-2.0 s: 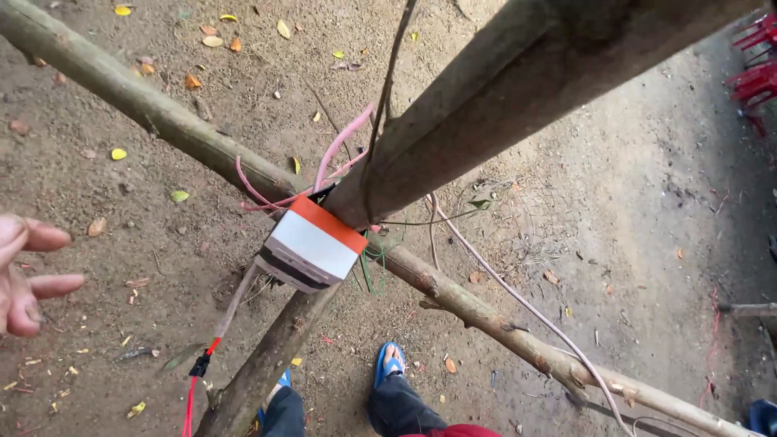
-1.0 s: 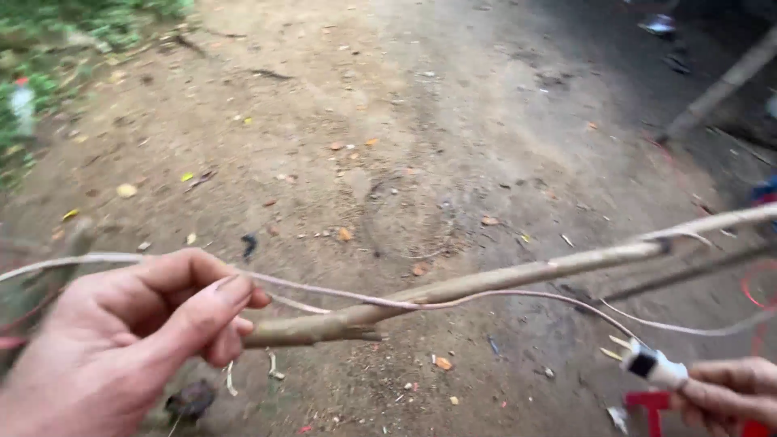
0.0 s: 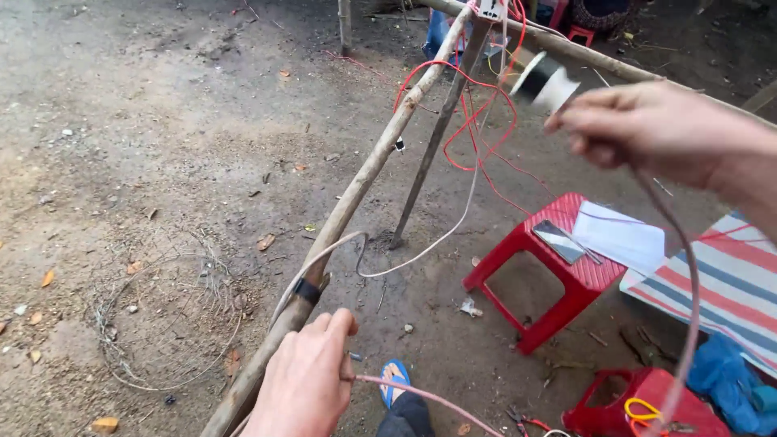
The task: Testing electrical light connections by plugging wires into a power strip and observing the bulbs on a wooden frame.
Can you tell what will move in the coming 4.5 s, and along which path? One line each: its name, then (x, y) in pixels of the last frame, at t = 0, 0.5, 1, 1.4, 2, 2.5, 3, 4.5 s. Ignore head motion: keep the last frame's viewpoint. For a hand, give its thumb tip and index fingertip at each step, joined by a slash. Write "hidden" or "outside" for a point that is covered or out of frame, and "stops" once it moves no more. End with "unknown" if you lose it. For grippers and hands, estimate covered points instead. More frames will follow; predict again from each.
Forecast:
white plug with black tape and pink cord: (543, 83) outside outside (458, 17) (498, 15) (520, 8) (524, 8) (505, 11)
right hand: (564, 120)/(547, 132) outside (453, 14)/(441, 29) (451, 39)/(441, 53) (476, 53)/(469, 61) (500, 35)/(484, 53) (516, 18)/(491, 49) outside

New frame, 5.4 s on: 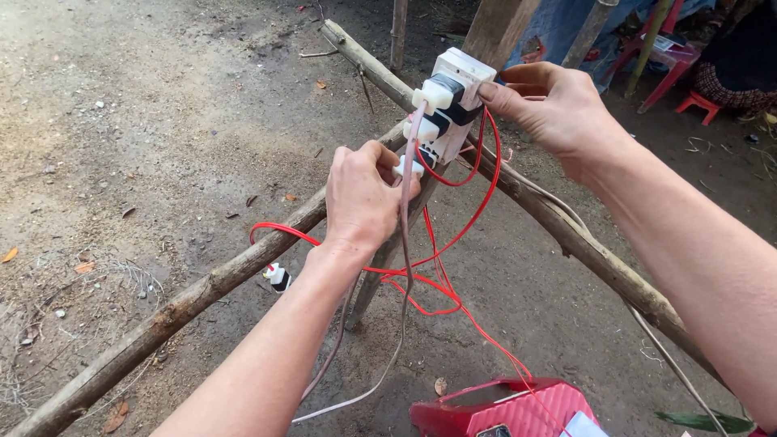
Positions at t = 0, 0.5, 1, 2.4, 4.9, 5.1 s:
white plug with black tape and beige-pink cord: (438, 93) (438, 93) (438, 93) (438, 88) hidden (274, 208)
left hand: (419, 182)/(398, 169) (417, 183)/(398, 170) (419, 176)/(398, 168) (462, 81)/(418, 96) (190, 212)/(170, 225) (301, 220)/(288, 259)
right hand: (481, 90)/(497, 77) (482, 83)/(500, 50) (479, 85)/(492, 51) (478, 84)/(481, 60) (456, 129)/(447, 143) (348, 270)/(318, 260)

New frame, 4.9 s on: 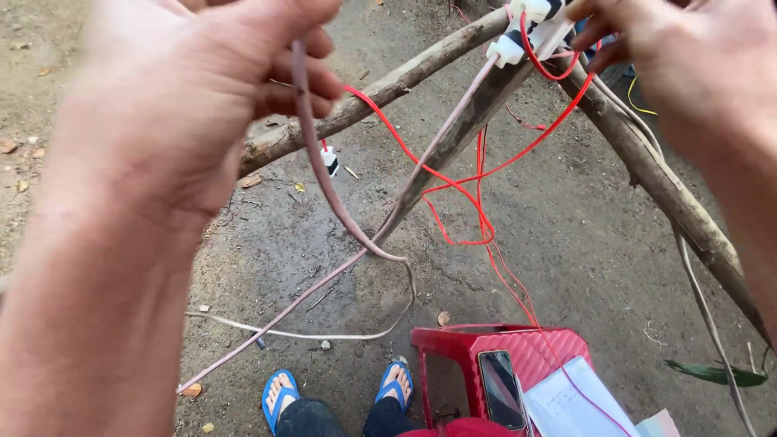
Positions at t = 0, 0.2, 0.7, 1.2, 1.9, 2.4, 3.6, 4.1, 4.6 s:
white plug with black tape and beige-pink cord: hidden (427, 2) (467, 35) (524, 130) (474, 230) (458, 227) (442, 261) (415, 267) (331, 223)
left hand: outside/(309, 15) (443, 26)/(413, 77) (493, 59)/(441, 97) (460, 161)/(433, 180) (357, 221)/(368, 219) (352, 240)/(361, 243) (354, 243)/(361, 249) (354, 246)/(368, 256) (352, 235)/(342, 249)
right hand: outside/(575, 10) (458, 110)/(420, 106) (434, 187)/(421, 205) (516, 230)/(495, 247) (456, 275)/(450, 281) (445, 274)/(438, 280) (444, 309)/(452, 321) (425, 308)/(425, 319) (372, 275)/(360, 277)

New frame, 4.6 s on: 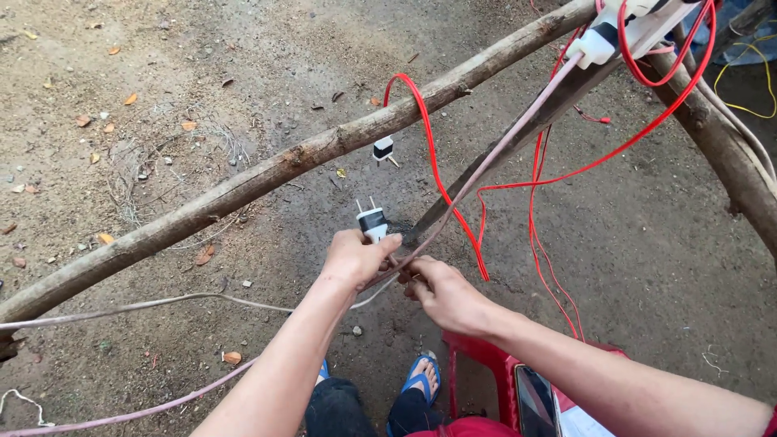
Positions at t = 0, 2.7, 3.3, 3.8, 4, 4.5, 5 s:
right hand: (412, 283)/(400, 283) outside outside unknown

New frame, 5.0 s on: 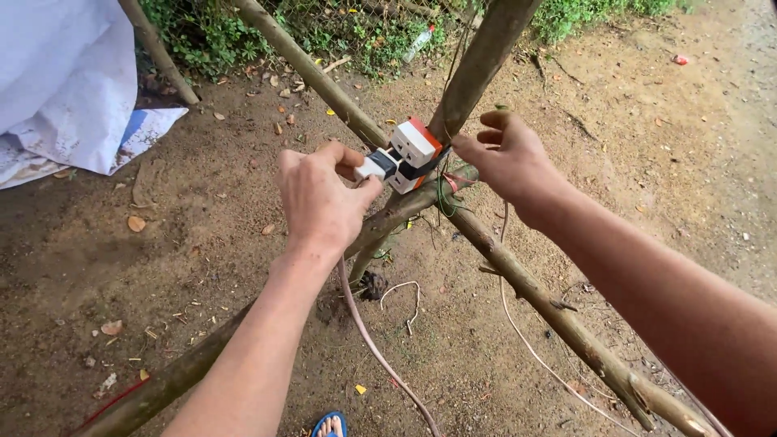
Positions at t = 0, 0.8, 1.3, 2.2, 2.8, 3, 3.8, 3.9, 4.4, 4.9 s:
white plug with black tape and beige-pink cord: (378, 165) (386, 159) (386, 158) (387, 157) stops
left hand: (370, 186)/(358, 170) (376, 179)/(367, 162) (377, 177)/(368, 161) (378, 178)/(372, 162) (379, 170)/(374, 156) stops
right hand: (456, 139)/(488, 123) (424, 151)/(458, 130) (424, 152)/(454, 132) (415, 153)/(452, 122) (417, 155)/(453, 122) stops

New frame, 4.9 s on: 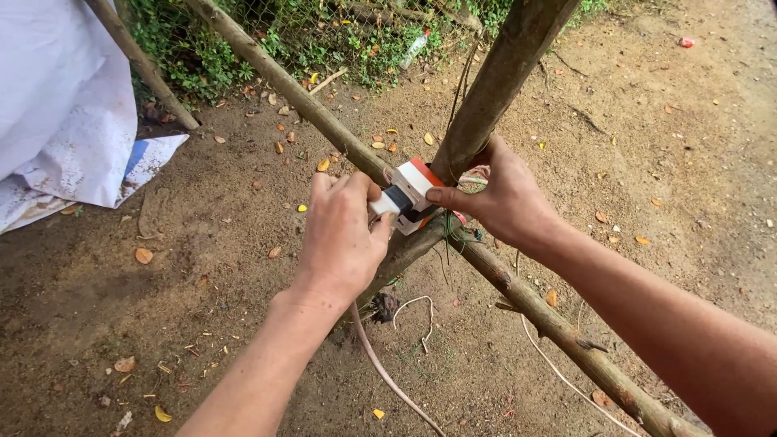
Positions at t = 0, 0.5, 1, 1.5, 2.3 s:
left hand: (386, 218)/(378, 204) (388, 232)/(378, 204) (373, 364)/(360, 330) outside outside
right hand: (426, 198)/(463, 158) (427, 203)/(456, 167) (493, 264)/(531, 219) (503, 388)/(512, 328) outside

